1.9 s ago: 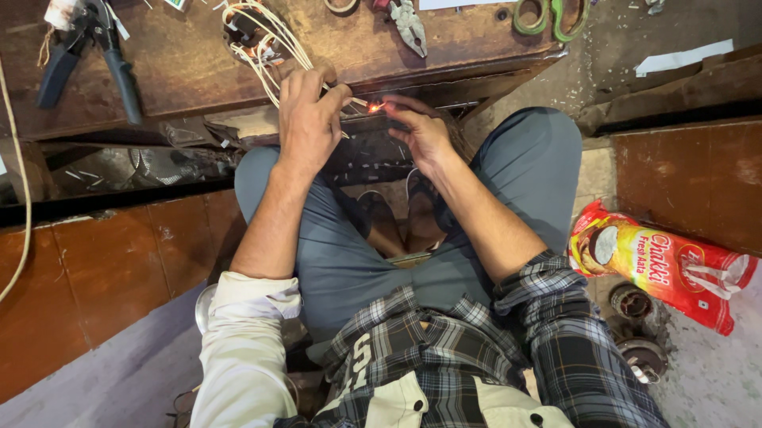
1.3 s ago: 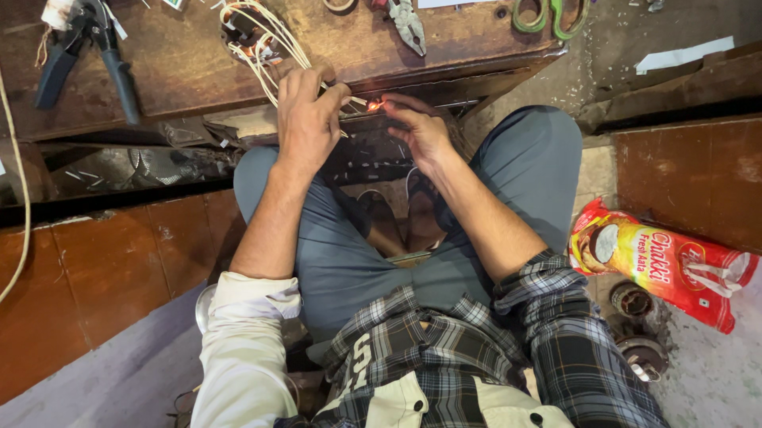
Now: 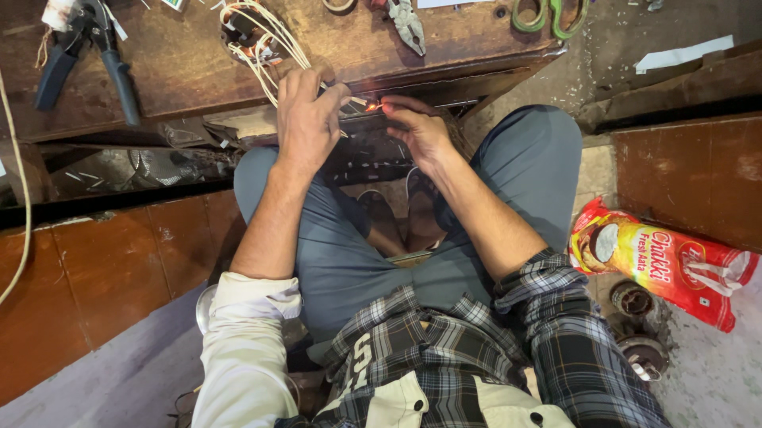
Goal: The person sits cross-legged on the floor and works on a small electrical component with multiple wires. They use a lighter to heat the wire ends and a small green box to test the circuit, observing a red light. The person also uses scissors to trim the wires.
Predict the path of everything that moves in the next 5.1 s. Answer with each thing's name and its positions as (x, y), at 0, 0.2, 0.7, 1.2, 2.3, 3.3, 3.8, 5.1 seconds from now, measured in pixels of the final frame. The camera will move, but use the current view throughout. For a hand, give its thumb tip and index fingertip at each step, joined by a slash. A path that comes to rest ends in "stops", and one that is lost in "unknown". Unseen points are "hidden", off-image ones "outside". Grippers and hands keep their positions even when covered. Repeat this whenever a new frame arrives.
motor stator coil with cream wires: (258, 46) (257, 46) (257, 47) (258, 47) (258, 44) (260, 44) (264, 36) (258, 74)
left hand: (334, 105)/(343, 94) (334, 104)/(343, 94) (332, 105)/(342, 93) (335, 103)/(343, 93) (336, 101)/(342, 91) (334, 106)/(344, 92) (340, 101)/(345, 87) (206, 100)/(194, 75)
right hand: (392, 111)/(388, 100) (396, 111)/(392, 100) (396, 109)/(393, 97) (395, 107)/(392, 97) (396, 102)/(393, 92) (395, 105)/(390, 95) (635, 69)/(608, 16) (521, 54)/(509, 56)

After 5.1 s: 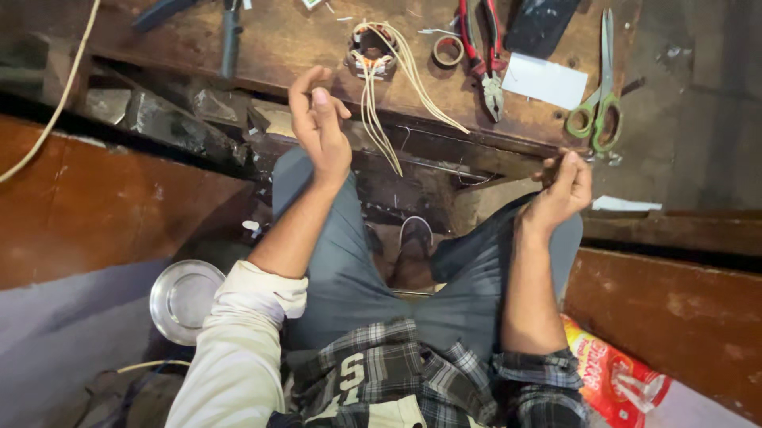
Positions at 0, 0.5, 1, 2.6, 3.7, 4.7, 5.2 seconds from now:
motor stator coil with cream wires: (373, 67) (373, 67) (373, 67) (373, 67) (373, 67) (369, 120) (370, 121)
green-handled scissors: (600, 95) (600, 95) (600, 95) (600, 95) (630, 314) (514, 270) (496, 257)
left hand: (325, 93)/(320, 70) (386, 137)/(364, 121) (95, 247)/outside unknown
right hand: (569, 156)/(559, 154) (551, 149)/(556, 142) (395, 164)/(403, 156) (592, 197)/(619, 185) (669, 294)/(656, 283) (491, 262)/(506, 252) (476, 248)/(492, 235)

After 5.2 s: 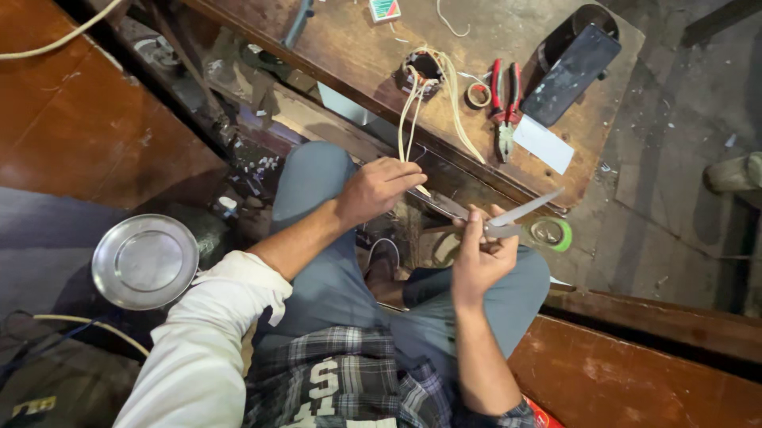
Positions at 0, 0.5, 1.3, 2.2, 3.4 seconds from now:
motor stator coil with cream wires: (419, 87) (421, 82) (421, 84) (412, 85) (456, 85)
green-handled scissors: (494, 224) (463, 216) (511, 223) (562, 183) (562, 183)
left hand: (406, 187)/(423, 176) (414, 190)/(418, 181) (411, 186)/(417, 180) (411, 167)/(410, 166) (418, 185)/(417, 178)
right hand: (477, 215)/(490, 209) (475, 206)/(474, 205) (528, 216)/(528, 204) (495, 197)/(503, 192) (436, 220)/(441, 213)

